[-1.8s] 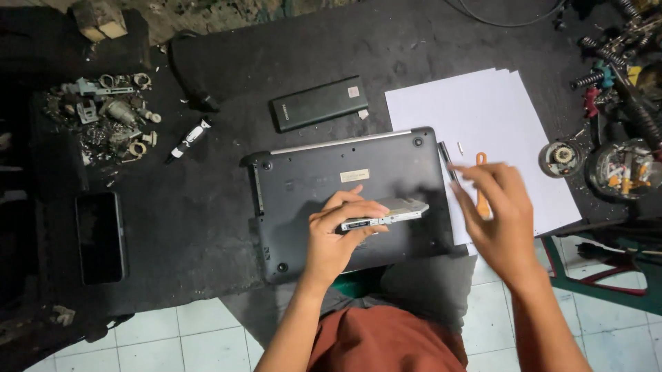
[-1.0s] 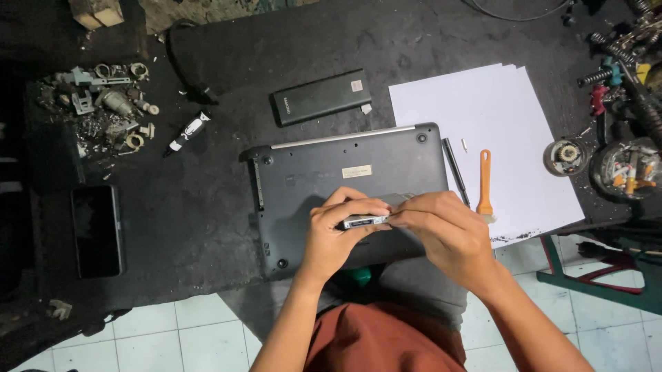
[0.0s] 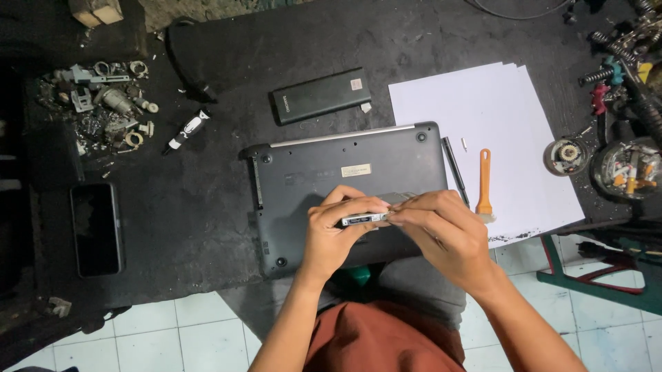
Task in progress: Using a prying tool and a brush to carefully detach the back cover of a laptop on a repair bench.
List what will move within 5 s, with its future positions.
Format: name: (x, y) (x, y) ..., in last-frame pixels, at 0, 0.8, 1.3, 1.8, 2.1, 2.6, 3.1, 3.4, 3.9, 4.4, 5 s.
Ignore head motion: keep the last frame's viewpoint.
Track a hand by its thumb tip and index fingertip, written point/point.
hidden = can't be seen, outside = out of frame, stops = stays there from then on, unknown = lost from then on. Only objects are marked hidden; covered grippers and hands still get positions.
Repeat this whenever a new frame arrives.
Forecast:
silver optical disc drive: (381, 213) (422, 137) (430, 87) (418, 186) (389, 248) (338, 201) (343, 200) (342, 195) (339, 176) (343, 169) (333, 170)
orange-handled brush: (484, 185) (484, 185) (484, 185) (484, 185) (484, 185) (491, 197) (428, 198) (418, 196) (483, 157) (441, 222) (417, 229)
left hand: (387, 218)/(386, 207) (329, 295)/(318, 301) (379, 359)/(396, 367) (330, 246)/(326, 202) (358, 230)/(366, 218) (324, 197)/(330, 179) (324, 192)/(332, 170) (325, 190)/(329, 167) (320, 187)/(323, 167) (325, 188)/(338, 174) (330, 196)/(316, 173)
right hand: (397, 211)/(393, 218) (438, 147)/(437, 153) (466, 90)/(469, 91) (462, 157)/(457, 144) (457, 182)/(441, 177) (496, 180)/(513, 172) (424, 206)/(434, 199) (407, 213)/(418, 215) (480, 164)/(504, 172) (444, 243)/(447, 232) (418, 236)/(417, 243)

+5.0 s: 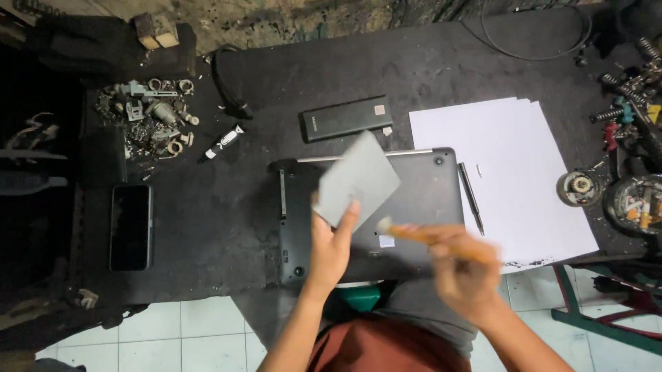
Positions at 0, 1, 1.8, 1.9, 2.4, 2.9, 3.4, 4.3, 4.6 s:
silver optical disc drive: (358, 182) (387, 206) (377, 196) (377, 197) (387, 222) (387, 216) stops
orange-handled brush: (438, 239) (393, 264) (388, 261) (433, 251) (451, 246) (419, 247) (380, 261) (493, 196) (506, 221)
left hand: (354, 206)/(341, 184) (374, 221)/(377, 199) (372, 221)/(359, 213) (376, 225)/(357, 224) (389, 227)/(380, 225) (391, 225)/(391, 216) (382, 225)/(387, 209) (372, 228)/(375, 204) (377, 223)/(370, 215)
right hand: (437, 246)/(436, 252) (396, 248)/(394, 252) (394, 258)/(387, 263) (433, 255)/(433, 254) (458, 236)/(452, 251) (430, 236)/(424, 240) (390, 246)/(392, 260) (502, 188)/(504, 185) (517, 217)/(524, 210)

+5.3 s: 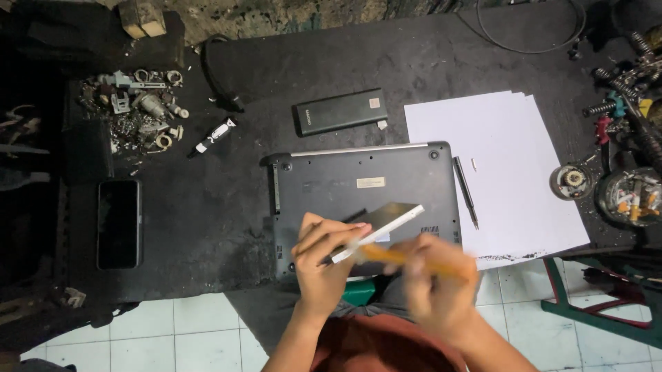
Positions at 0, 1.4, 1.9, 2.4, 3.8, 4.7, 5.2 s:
silver optical disc drive: (376, 229) (371, 215) (391, 225) stops
orange-handled brush: (412, 259) (507, 195) stops
black pen-shaped screwdriver: hidden (472, 180) (482, 224) (443, 199) (440, 199) (446, 195) (441, 201)
left hand: (371, 235)/(367, 225) (364, 229)/(369, 208) (390, 238)/(394, 220) (393, 231)/(394, 224) stops
right hand: (426, 243)/(421, 260) (477, 192)/(486, 192) (459, 227)/(443, 225) (430, 202)/(418, 205) (425, 202)/(415, 207) (435, 197)/(424, 202) (427, 205)/(418, 210)

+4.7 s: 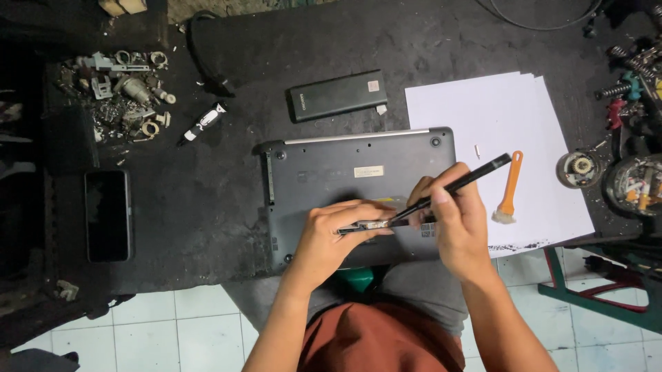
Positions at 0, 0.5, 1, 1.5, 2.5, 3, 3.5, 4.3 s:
silver optical disc drive: (385, 220) (386, 222) (386, 222) (386, 223) (388, 227) (394, 223) (388, 223) (354, 182)
black pen-shaped screwdriver: (449, 189) (443, 195) (442, 196) (442, 195) (458, 212) (461, 215) (458, 207) (485, 201)
left hand: (392, 230)/(392, 219) (392, 228)/(396, 217) (393, 230)/(397, 218) (392, 229)/(396, 219) (375, 225)/(360, 213) (360, 215)/(357, 198) (361, 216)/(359, 180) (337, 180)/(335, 170)
right hand: (437, 192)/(425, 196) (428, 199)/(419, 204) (426, 200)/(416, 205) (427, 199)/(418, 204) (421, 235)/(445, 225) (414, 219)/(449, 230) (411, 217)/(445, 225) (483, 192)/(459, 209)

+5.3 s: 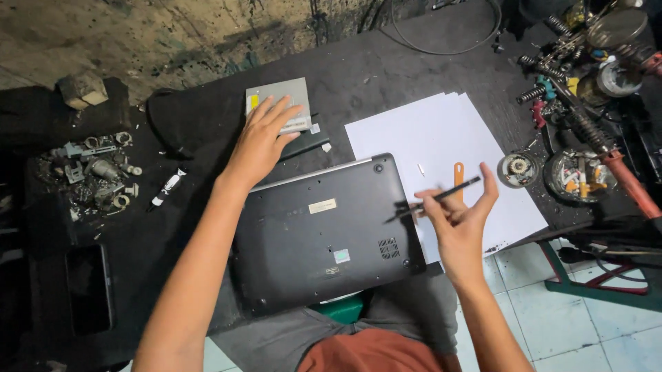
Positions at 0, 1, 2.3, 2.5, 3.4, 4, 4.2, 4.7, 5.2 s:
black pen-shaped screwdriver: (434, 198) (417, 149) (419, 147) (419, 146) (417, 148) (401, 148) (346, 158) (333, 163) (335, 160)
left hand: (295, 135)/(303, 110) (291, 120)/(295, 100) (278, 250)/(269, 228) (277, 249)/(269, 228) (277, 248)/(270, 228) (274, 250)/(272, 231) stops
right hand: (429, 200)/(478, 168) (403, 150)/(450, 135) (405, 151)/(456, 128) (404, 151)/(453, 127) (398, 154)/(452, 128) (384, 157)/(427, 129) (333, 170)/(369, 136) (322, 173)/(349, 140) (327, 171)/(350, 137)

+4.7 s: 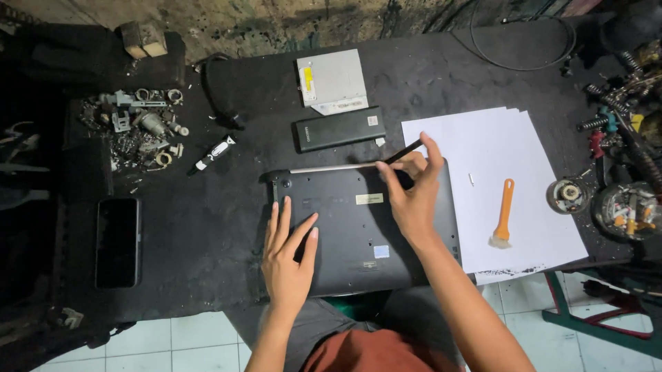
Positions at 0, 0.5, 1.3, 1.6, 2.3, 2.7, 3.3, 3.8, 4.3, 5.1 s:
black pen-shaped screwdriver: (398, 156) (401, 153) (399, 157) (368, 153) (324, 152) (324, 154) (316, 151) (286, 157) (284, 149) (290, 161)
left hand: (314, 233)/(317, 215) (314, 233)/(317, 215) (315, 232)/(316, 216) (317, 231)/(316, 216) (315, 231)/(316, 215) (315, 231)/(315, 215) (314, 231)/(314, 215) (312, 233)/(313, 217) (278, 269)/(279, 191) (280, 270)/(280, 194)
right hand: (382, 165)/(422, 135) (389, 163)/(424, 132) (383, 166)/(425, 132) (351, 164)/(398, 126) (316, 166)/(340, 126) (316, 166)/(341, 126) (307, 161)/(338, 118) (279, 167)/(296, 123) (278, 166)/(294, 119) (280, 179)/(307, 132)

